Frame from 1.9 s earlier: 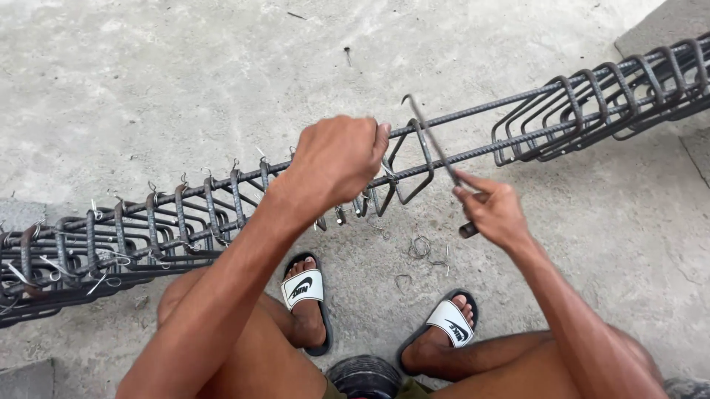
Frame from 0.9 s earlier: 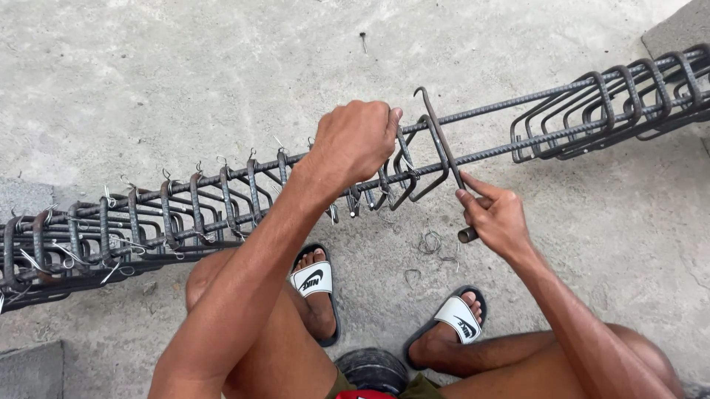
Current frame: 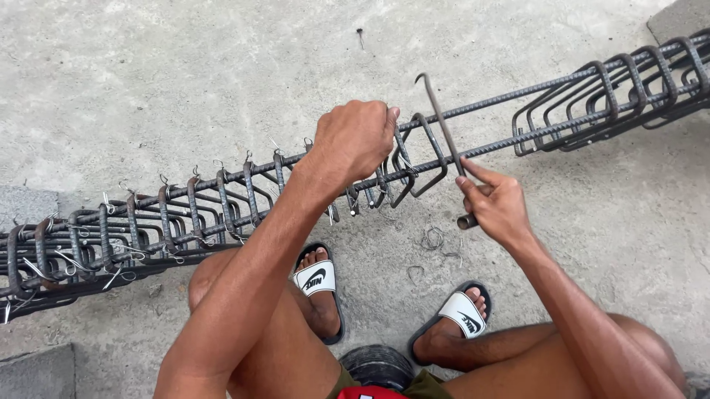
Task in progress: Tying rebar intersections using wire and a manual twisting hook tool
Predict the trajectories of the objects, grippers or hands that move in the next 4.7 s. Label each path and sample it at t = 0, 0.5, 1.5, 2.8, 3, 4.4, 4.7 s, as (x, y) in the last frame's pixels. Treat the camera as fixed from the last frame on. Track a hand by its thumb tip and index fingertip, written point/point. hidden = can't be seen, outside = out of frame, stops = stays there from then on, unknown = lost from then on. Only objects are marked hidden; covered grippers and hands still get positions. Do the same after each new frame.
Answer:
T-handled metal twisting hook: (453, 150) (450, 153) (514, 112) (512, 113) (515, 115) (436, 168) (467, 137)
short piece of tie wire: hidden hidden (441, 170) (437, 235) (433, 240) hidden hidden
left hand: (394, 117)/(378, 138) (388, 119)/(373, 140) (429, 139)/(436, 156) (436, 233)/(418, 252) (430, 247)/(410, 268) (415, 268)/(410, 274) (415, 266)/(408, 274)
right hand: (462, 183)/(462, 163) (458, 184)/(456, 165) (441, 184)/(448, 181) (475, 215)/(471, 212) (526, 159)/(542, 140) (452, 212)/(442, 183) (478, 190)/(472, 158)

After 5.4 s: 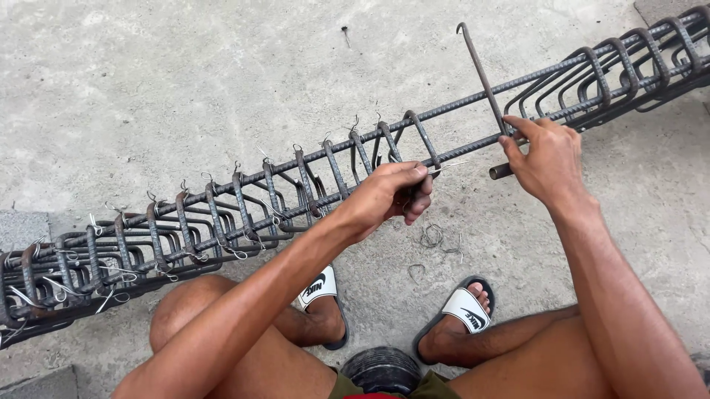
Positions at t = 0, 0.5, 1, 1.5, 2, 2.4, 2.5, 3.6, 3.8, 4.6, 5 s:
short piece of tie wire: (434, 172) (441, 172) (436, 181) (433, 207) (436, 209) (440, 216) (442, 220) (421, 212) (420, 212) (437, 189) (468, 137)
left hand: (422, 169)/(428, 193) (425, 171)/(426, 196) (427, 172)/(414, 199) (418, 203)/(403, 232) (416, 194)/(420, 225) (420, 208)/(420, 241) (430, 211)/(406, 249) (413, 212)/(392, 230) (413, 211)/(390, 229) (416, 183)/(410, 214) (373, 121)/(367, 127)
right hand: (503, 138)/(507, 120) (472, 177)/(448, 163) (458, 176)/(446, 183) (452, 205)/(449, 208) (455, 213)/(456, 222) (458, 217)/(458, 224) (465, 224)/(460, 227) (445, 220)/(431, 216) (440, 217)/(424, 216) (446, 188)/(448, 180) (499, 154)/(501, 150)

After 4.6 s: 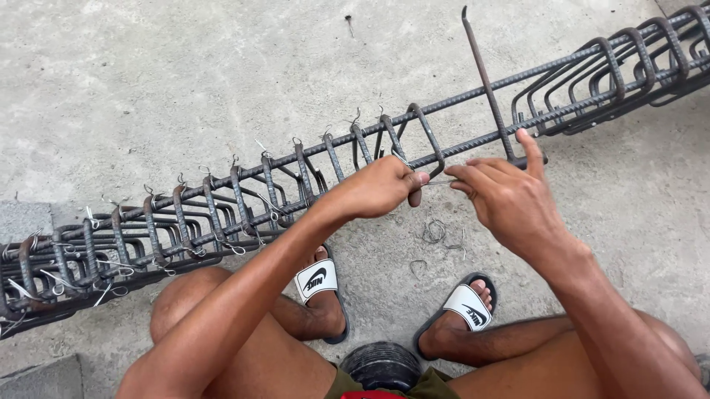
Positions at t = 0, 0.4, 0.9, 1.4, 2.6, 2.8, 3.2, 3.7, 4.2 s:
T-handled metal twisting hook: (488, 90) (484, 91) (480, 89) (474, 92) (472, 97) (472, 93) (471, 93) (475, 97) (475, 84)
short piece of tie wire: (439, 182) (473, 128) (467, 124) (430, 138) (415, 136) (412, 134) (414, 130) (417, 126) (423, 126)
rectangular steel rebar stirrup: (429, 142) (429, 142) (426, 148) (421, 147) (417, 149) (417, 149) (417, 149) (423, 156) (424, 155)
left hand: (418, 176)/(411, 208) (374, 112)/(368, 118) (437, 174)/(411, 101) (432, 174)/(406, 100) (386, 122)/(379, 129) (389, 123)/(381, 133) (396, 119)/(384, 122) (420, 136)/(388, 122) (433, 134)/(393, 120)
right hand: (449, 181)/(452, 173) (505, 145)/(507, 141) (492, 138)/(490, 134) (450, 144)/(451, 143) (430, 140)/(429, 143) (427, 134)/(433, 148) (422, 132)/(434, 147) (426, 112)/(436, 146) (424, 98)/(446, 142)

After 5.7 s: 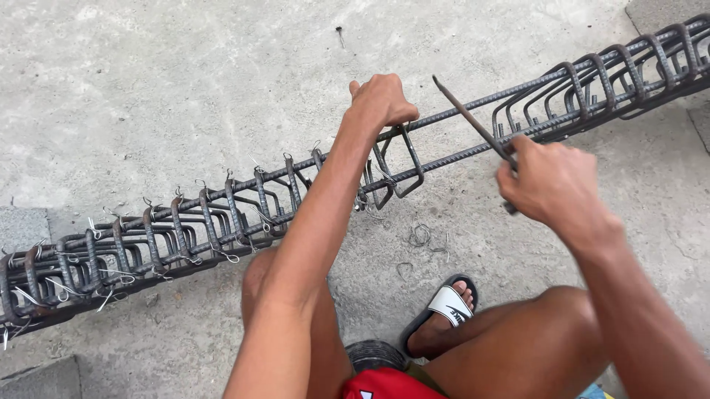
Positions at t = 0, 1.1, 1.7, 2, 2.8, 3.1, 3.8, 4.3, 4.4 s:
T-handled metal twisting hook: (485, 133) (462, 167) (466, 175) (469, 179) (468, 184) (467, 190) (485, 169) (471, 172) (472, 170)
left hand: (399, 115)/(399, 112) (411, 113)/(411, 109) (412, 117)/(406, 116) (414, 119)/(401, 117) (412, 114)/(406, 114) (411, 116)/(405, 114) (409, 114)/(405, 116) (415, 132)/(406, 114) (416, 128)/(407, 111)
right hand: (505, 162)/(520, 159) (505, 223)/(497, 177) (508, 217)/(505, 192) (508, 224)/(507, 199) (499, 232)/(489, 214) (497, 231)/(487, 221) (526, 198)/(513, 204) (513, 202)/(493, 203) (514, 201)/(496, 202)

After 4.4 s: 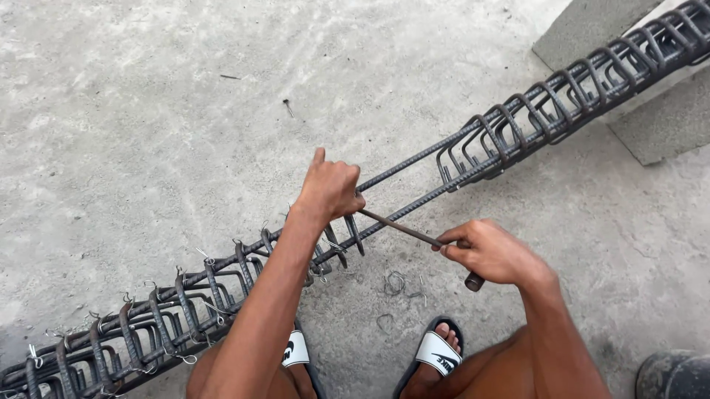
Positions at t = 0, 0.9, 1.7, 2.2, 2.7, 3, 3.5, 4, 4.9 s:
T-handled metal twisting hook: (410, 232) (420, 214) (390, 200) (374, 200) (376, 185) (349, 239) (365, 217) (366, 201) (388, 198)
left hand: (357, 197)/(346, 183) (342, 186)/(347, 181) (344, 174)/(354, 178) (324, 163)/(335, 160) (319, 177)/(320, 182) (287, 215)/(283, 222) (286, 201)/(286, 205) (325, 188)/(327, 183) (344, 191)/(351, 189)
right hand: (452, 256)/(438, 257) (466, 245)/(458, 243) (415, 225)/(409, 223) (400, 230)/(393, 225) (392, 217)/(387, 213) (370, 282)/(365, 276) (385, 260)/(379, 256) (385, 237)/(379, 237) (404, 227)/(403, 224)

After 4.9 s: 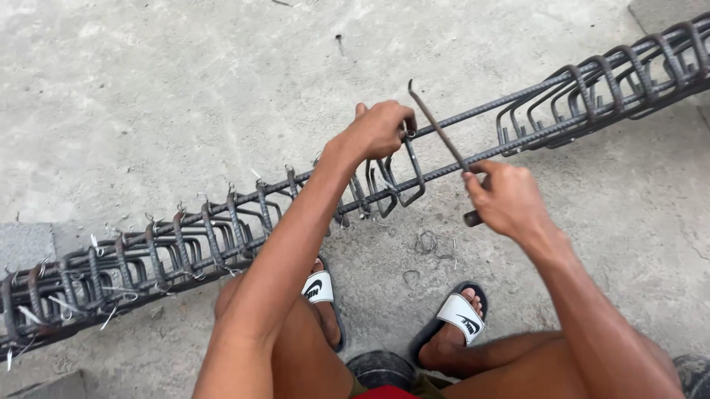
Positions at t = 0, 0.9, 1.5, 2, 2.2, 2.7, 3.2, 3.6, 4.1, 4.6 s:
T-handled metal twisting hook: (453, 150) (474, 188) (470, 191) (469, 189) (469, 183) (480, 177) (488, 171) (491, 171) (519, 170) (508, 138)
left hand: (401, 137)/(409, 136) (403, 131)/(418, 131) (397, 128)/(406, 129) (401, 124)/(401, 128) (399, 123)/(399, 127) (399, 116)/(397, 123) (405, 114)/(411, 117) (401, 120)/(423, 123) (392, 112)/(412, 107) (424, 285)/(417, 274)
right hand: (465, 183)/(463, 181) (518, 231)/(518, 226) (508, 236)/(511, 217) (513, 233)/(511, 215) (504, 224)/(508, 204) (522, 213)/(520, 198) (539, 207)/(538, 190) (542, 207)/(540, 195) (560, 198)/(561, 194) (524, 176)/(520, 162)

